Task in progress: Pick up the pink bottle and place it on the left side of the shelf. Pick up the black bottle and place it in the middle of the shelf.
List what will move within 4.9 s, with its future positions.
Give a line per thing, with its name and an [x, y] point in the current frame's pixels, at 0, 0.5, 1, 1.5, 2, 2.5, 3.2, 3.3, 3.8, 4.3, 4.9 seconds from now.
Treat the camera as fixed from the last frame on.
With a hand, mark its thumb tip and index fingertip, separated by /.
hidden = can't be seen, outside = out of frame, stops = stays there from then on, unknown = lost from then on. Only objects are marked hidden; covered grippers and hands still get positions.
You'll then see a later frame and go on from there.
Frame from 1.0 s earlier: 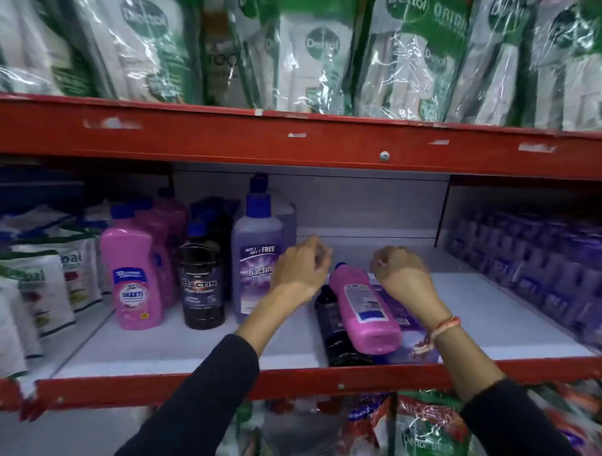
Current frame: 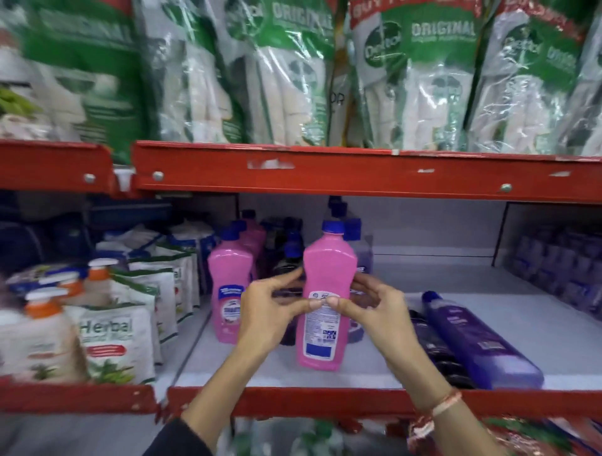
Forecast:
pink bottle with blue cap: [325, 297] [226, 309] [222, 312] [220, 305] stops
black bottle with blue cap: [435, 350] [435, 350] [435, 350] [435, 350] [435, 350] [429, 348] [361, 320] [331, 314] [295, 317] [298, 313] [295, 310]
left hand: [324, 307]/[304, 264] [223, 323]/[207, 286] [206, 321]/[207, 320] [220, 337]/[200, 289] [243, 307]/[210, 276] [416, 327]/[399, 344] [358, 333]/[340, 302] [328, 330]/[312, 298] [274, 317]/[279, 317] [288, 336]/[266, 288] [303, 317]/[294, 293]
right hand: [327, 304]/[337, 276] [229, 320]/[241, 287] [196, 361]/[219, 316] [222, 343]/[237, 292] [279, 320]/[280, 297] [444, 335]/[429, 326] [373, 315]/[373, 294] [345, 312]/[348, 290] [293, 341]/[311, 310] [300, 346]/[307, 305] [335, 333]/[336, 304]

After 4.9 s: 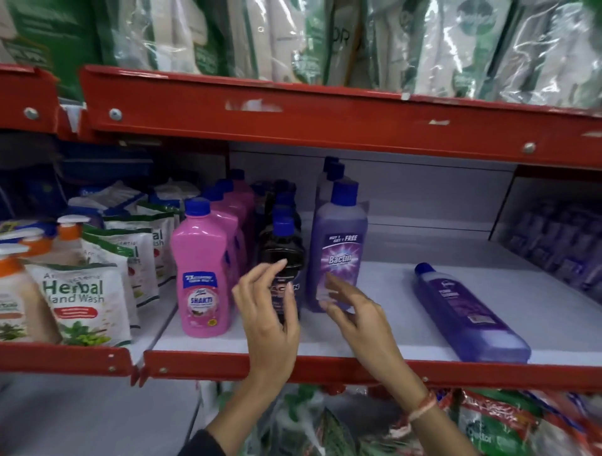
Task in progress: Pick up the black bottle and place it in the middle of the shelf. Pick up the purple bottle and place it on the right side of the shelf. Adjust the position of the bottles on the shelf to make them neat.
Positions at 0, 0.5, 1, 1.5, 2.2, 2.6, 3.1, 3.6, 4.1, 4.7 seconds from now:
pink bottle with blue cap: [201, 269] [201, 269] [201, 269] [201, 269] [201, 269] [201, 269] [201, 269] [194, 277] [191, 285] [188, 286]
black bottle with blue cap: [283, 268] [283, 268] [283, 268] [283, 268] [283, 268] [283, 268] [283, 268] [283, 268] [283, 268] [279, 284]
purple bottle with blue cap: [468, 316] [461, 316] [449, 291] [361, 276] [364, 280] [356, 269] stops
left hand: [287, 285]/[279, 259] [434, 282]/[416, 284] [439, 263]/[438, 265] [350, 267]/[336, 243] [379, 308]/[344, 268] [362, 301]/[323, 260] [268, 307]/[269, 283] [100, 293]/[149, 243] [102, 311]/[142, 258] [245, 294]/[249, 261]
right hand: [321, 302]/[324, 273] [469, 285]/[465, 282] [465, 269]/[470, 248] [378, 271]/[390, 231] [365, 302]/[364, 285] [377, 285]/[386, 250] [339, 302]/[352, 265] [199, 277]/[214, 241] [205, 299]/[219, 257] [292, 288]/[303, 253]

